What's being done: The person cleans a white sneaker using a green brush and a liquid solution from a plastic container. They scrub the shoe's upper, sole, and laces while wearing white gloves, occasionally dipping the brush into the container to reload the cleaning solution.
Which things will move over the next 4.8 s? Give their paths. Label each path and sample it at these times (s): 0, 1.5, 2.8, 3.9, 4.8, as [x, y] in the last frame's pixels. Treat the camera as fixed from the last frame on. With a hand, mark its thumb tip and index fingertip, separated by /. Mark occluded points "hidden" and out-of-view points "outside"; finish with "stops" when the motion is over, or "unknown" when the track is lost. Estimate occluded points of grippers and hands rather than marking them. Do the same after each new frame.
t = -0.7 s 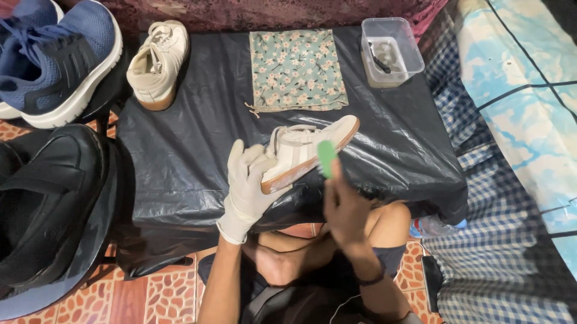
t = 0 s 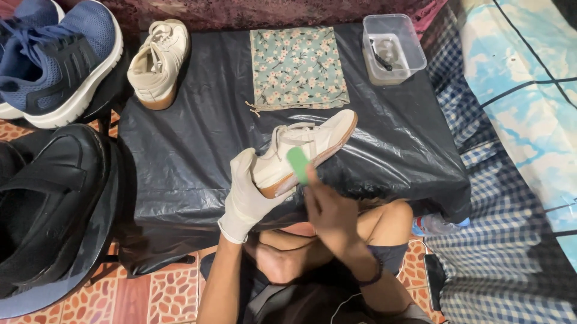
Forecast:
green scrub brush: [299, 167] [285, 188] [292, 185] [320, 159] [272, 202]
left hand: [298, 186]/[246, 149] [290, 188]/[232, 151] stops
right hand: [307, 190]/[305, 167] [297, 214]/[293, 195] [299, 208]/[301, 194] [325, 181]/[324, 159] [285, 221]/[277, 202]

